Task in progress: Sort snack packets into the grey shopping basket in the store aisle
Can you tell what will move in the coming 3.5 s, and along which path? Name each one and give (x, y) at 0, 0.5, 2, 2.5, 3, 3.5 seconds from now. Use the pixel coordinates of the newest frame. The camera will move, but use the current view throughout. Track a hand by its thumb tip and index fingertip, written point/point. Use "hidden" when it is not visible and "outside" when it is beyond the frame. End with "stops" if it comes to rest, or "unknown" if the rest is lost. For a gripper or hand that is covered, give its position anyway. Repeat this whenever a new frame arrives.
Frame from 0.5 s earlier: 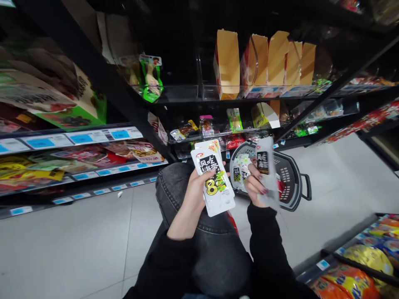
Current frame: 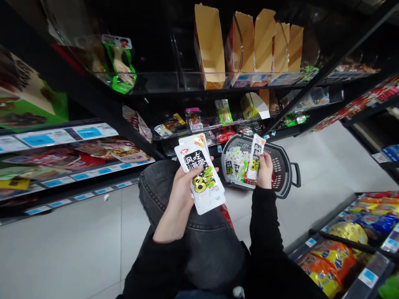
white seaweed snack packet: (256, 158) (231, 167) hidden hidden hidden hidden
white seaweed snack packet: (201, 175) (203, 174) (293, 169) (233, 163) hidden hidden
stack of white seaweed snack packets: (199, 170) (202, 169) (200, 174) (202, 173) (206, 160) (197, 149)
white seaweed snack packet: hidden hidden (203, 180) (204, 179) (209, 168) (226, 148)
left hand: (205, 166)/(201, 153) (207, 165)/(203, 154) (209, 167)/(203, 154) (210, 165)/(204, 155) (214, 156)/(209, 155) (205, 151)/(202, 148)
right hand: (261, 158)/(259, 154) (234, 168)/(236, 164) (287, 167)/(275, 165) (238, 166)/(239, 163) (224, 158)/(224, 160) (229, 146)/(230, 145)

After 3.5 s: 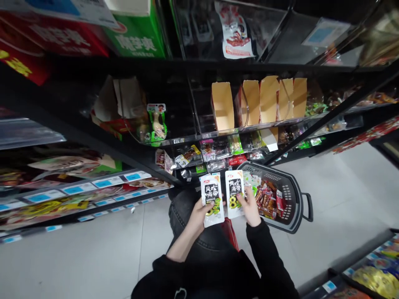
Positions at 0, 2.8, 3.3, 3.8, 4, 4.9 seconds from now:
stack of white seaweed snack packets: (212, 199) (244, 179) stops
white seaweed snack packet: (235, 194) (243, 186) hidden hidden hidden hidden
green bamboo shoot packet: (235, 144) (235, 144) (243, 143) (251, 143) (257, 160) (252, 183)
green bamboo shoot packet: hidden hidden hidden (248, 145) (252, 161) (228, 182)
left hand: (217, 202)/(215, 194) (197, 200)/(194, 190) (195, 201)/(193, 190) (196, 199)/(193, 190) (210, 197)/(211, 187) (230, 187)/(230, 183)
right hand: (238, 193)/(239, 190) (244, 178)/(244, 179) unknown

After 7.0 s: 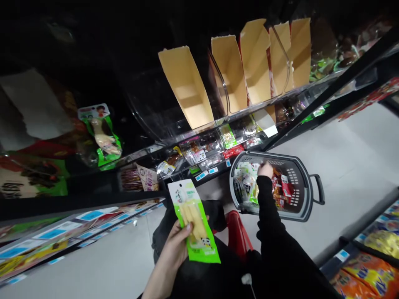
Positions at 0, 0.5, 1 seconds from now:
left hand: (192, 225)/(194, 215) (191, 224)/(192, 218) (196, 217)/(180, 194)

